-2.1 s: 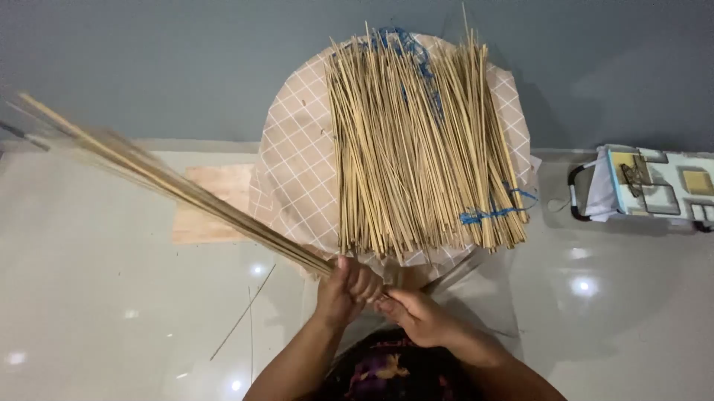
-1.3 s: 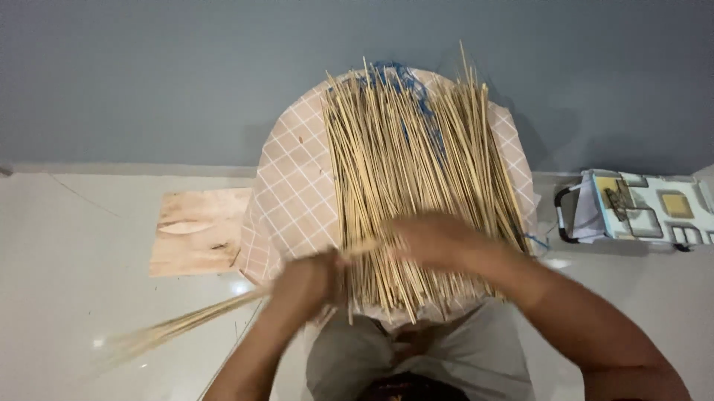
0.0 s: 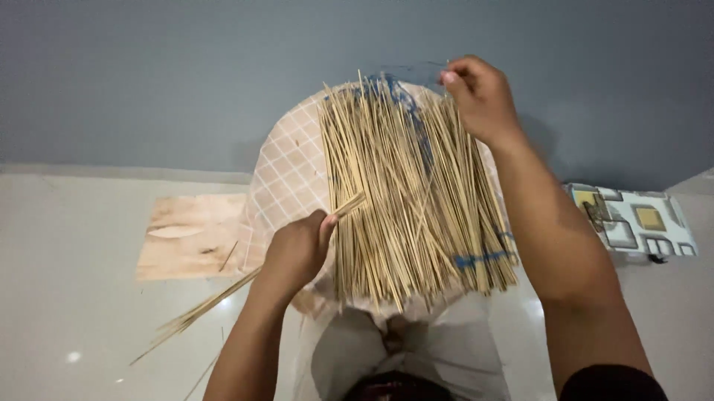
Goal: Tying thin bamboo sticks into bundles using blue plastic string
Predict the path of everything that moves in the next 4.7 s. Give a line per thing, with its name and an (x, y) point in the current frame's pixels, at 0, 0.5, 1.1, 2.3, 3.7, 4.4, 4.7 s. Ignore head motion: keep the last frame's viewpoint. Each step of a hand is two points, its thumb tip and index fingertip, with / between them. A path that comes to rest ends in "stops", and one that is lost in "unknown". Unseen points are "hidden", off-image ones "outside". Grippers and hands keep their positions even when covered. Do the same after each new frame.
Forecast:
bundle of thin bamboo sticks: (254, 274) (236, 295) (248, 279) (366, 265) (327, 334) (328, 329) (353, 340)
blue plastic string: (422, 69) (430, 100) (410, 38) (412, 214) (442, 301) (436, 296) (404, 326)
left hand: (334, 219)/(321, 234) (316, 220)/(306, 235) (321, 215)/(308, 227) (370, 273)/(394, 260) (323, 267)/(336, 309) (313, 265)/(335, 298) (367, 286)/(376, 323)
right hand: (448, 79)/(444, 75) (442, 108)/(440, 107) (436, 20)/(431, 18) (459, 218)/(456, 214) (531, 308)/(535, 300) (532, 306)/(533, 297) (454, 341)/(504, 289)

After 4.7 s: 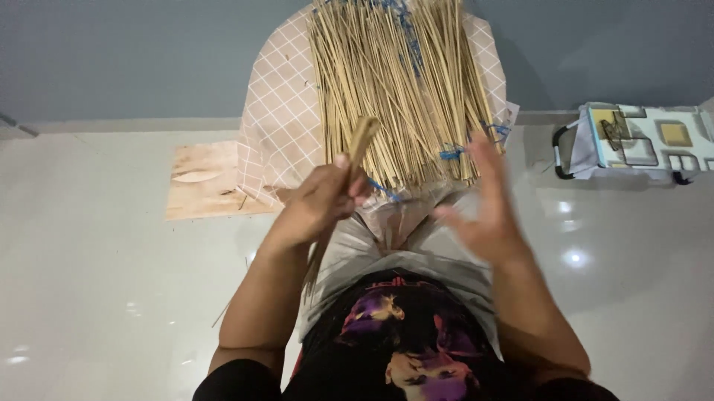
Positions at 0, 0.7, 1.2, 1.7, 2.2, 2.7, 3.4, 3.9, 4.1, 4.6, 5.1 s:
bundle of thin bamboo sticks: (335, 206) (348, 175) (310, 246) (312, 244) (328, 246) (263, 270) (262, 287) (241, 237) (311, 122) (388, 128) (393, 131)
blue plastic string: (382, 190) (417, 202) (389, 193) (391, 206) (435, 246) (394, 240) (373, 227) (397, 250) (409, 240) (417, 223) (409, 206)
left hand: (342, 152)/(357, 193) (350, 169)/(358, 194) (388, 211)/(387, 176) (387, 202)/(389, 216) (419, 251)/(427, 246) (389, 244)/(383, 245) (366, 227)/(362, 238) (388, 249)/(395, 226) (406, 237)/(412, 216) (417, 230)/(426, 218) (415, 207)/(418, 205)
right hand: (433, 206)/(473, 142) (425, 180)/(413, 186) (398, 196)/(397, 203) (408, 222)/(396, 217) (442, 229)/(437, 231) (419, 250)/(410, 248) (391, 238)/(379, 234) (403, 260)/(397, 255) (404, 253)/(396, 247) (411, 238)/(409, 229) (407, 212)/(401, 219)

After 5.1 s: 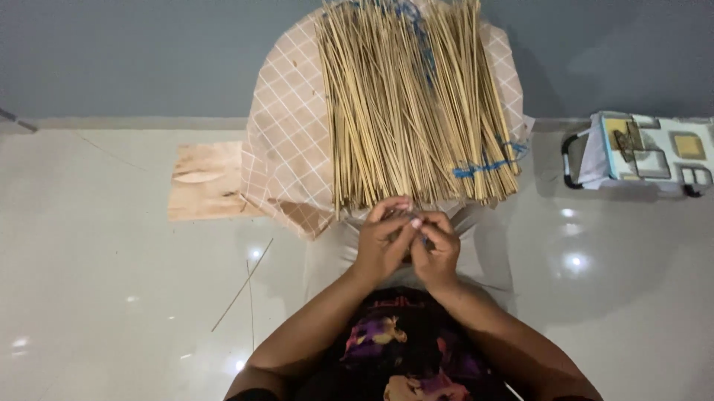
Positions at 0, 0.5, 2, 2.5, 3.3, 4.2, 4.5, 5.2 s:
bundle of thin bamboo sticks: (397, 139) (399, 138) (398, 150) (401, 157) (408, 153) (413, 152) (407, 141) (449, 116)
blue plastic string: (413, 217) (407, 212) (408, 224) (413, 236) (406, 229) (423, 222) (424, 226) (449, 217)
left hand: (420, 220)/(422, 217) (403, 226)/(405, 213) (399, 227)/(399, 225) (402, 237)/(386, 225) (411, 237)/(414, 219) (391, 224)/(393, 220) (403, 218)/(411, 228) (423, 244)/(427, 229)
right hand: (411, 223)/(405, 230) (414, 216)/(407, 219) (404, 232)/(404, 219) (408, 239)/(409, 234) (419, 224)/(413, 224) (447, 224)/(446, 219) (446, 227)/(448, 213) (456, 237)/(457, 207)

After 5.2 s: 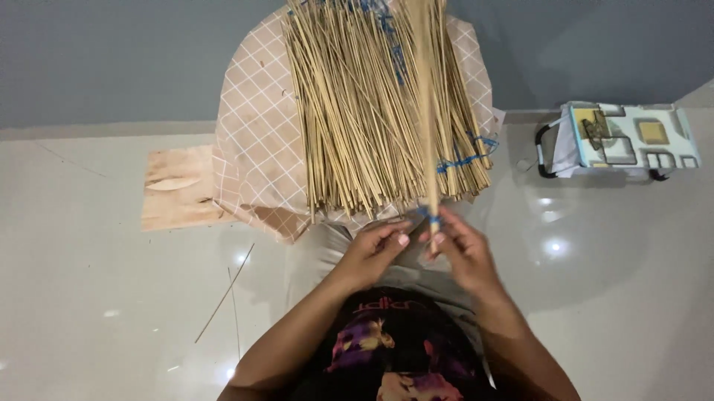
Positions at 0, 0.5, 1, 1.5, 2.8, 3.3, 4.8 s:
bundle of thin bamboo sticks: (427, 117) (459, 94) (455, 99) stops
blue plastic string: (432, 217) (475, 173) (473, 172) (467, 170) stops
bundle of thin bamboo sticks: hidden hidden hidden (308, 129) (285, 135) (259, 138) (324, 144)
left hand: (407, 245)/(410, 230) (372, 253)/(378, 247) (368, 250)/(374, 242) (324, 133)/(306, 141) (288, 150)/(292, 154) (267, 153)/(273, 155) (354, 174)/(370, 199)
right hand: (439, 236)/(439, 206) (472, 182)/(474, 159) (483, 188)/(491, 176) (492, 208)/(498, 197) (450, 235)/(448, 222) (452, 238)/(451, 219) (362, 231)/(354, 252)

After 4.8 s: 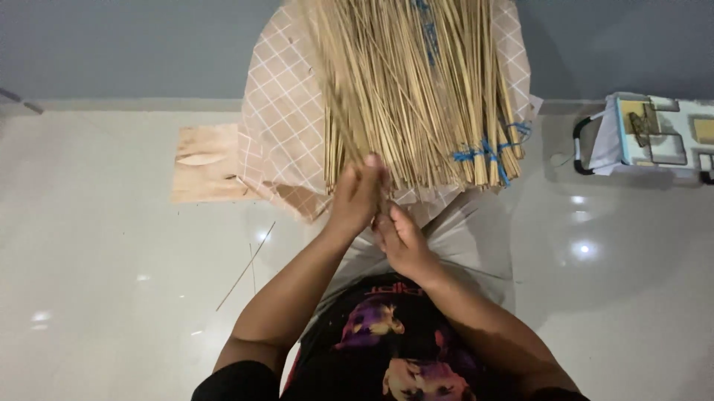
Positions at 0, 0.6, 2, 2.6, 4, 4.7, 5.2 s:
bundle of thin bamboo sticks: (348, 123) (370, 109) (355, 90) (430, 97) (422, 114) (443, 105) (453, 107)
left hand: (377, 155)/(391, 181) (381, 184)/(396, 188) (368, 194)/(382, 203) (395, 207)/(397, 229) (376, 203)/(387, 219) (380, 209)/(392, 227) (396, 217)/(403, 246)
right hand: (382, 212)/(372, 233) (386, 215)/(387, 236) (442, 179)/(433, 179) (405, 191)/(401, 192) (437, 187)/(431, 186) (431, 186)/(423, 187) (403, 197)/(401, 204)

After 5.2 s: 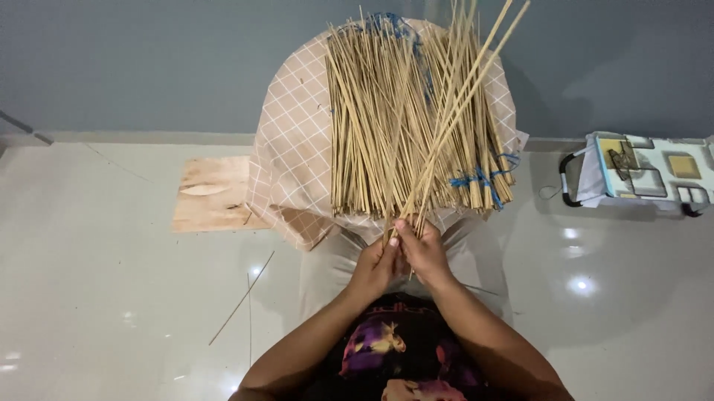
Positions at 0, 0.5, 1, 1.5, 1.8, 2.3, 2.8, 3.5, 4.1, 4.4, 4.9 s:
bundle of thin bamboo sticks: (444, 139) (483, 147) (470, 120) (483, 140) (549, 129) (544, 137) (527, 144) (380, 150) (294, 150) (221, 192) (236, 173)
left hand: (393, 239)/(400, 267) (375, 232)/(386, 247) (386, 237)/(397, 258) (407, 245)/(404, 261) (345, 198)/(343, 209) (310, 149)/(314, 176) (308, 154)/(314, 179) (406, 204)/(408, 201) (350, 187)/(349, 219) (317, 201)/(341, 225) (349, 211)/(357, 242)
right hand: (399, 220)/(398, 227) (431, 205)/(422, 209) (413, 208)/(399, 214) (422, 210)/(410, 216) (481, 199)/(460, 209) (474, 211)/(457, 223) (466, 212)/(451, 225) (381, 247)/(383, 255) (384, 255)/(389, 272) (425, 213)/(401, 213) (380, 250)/(382, 269)

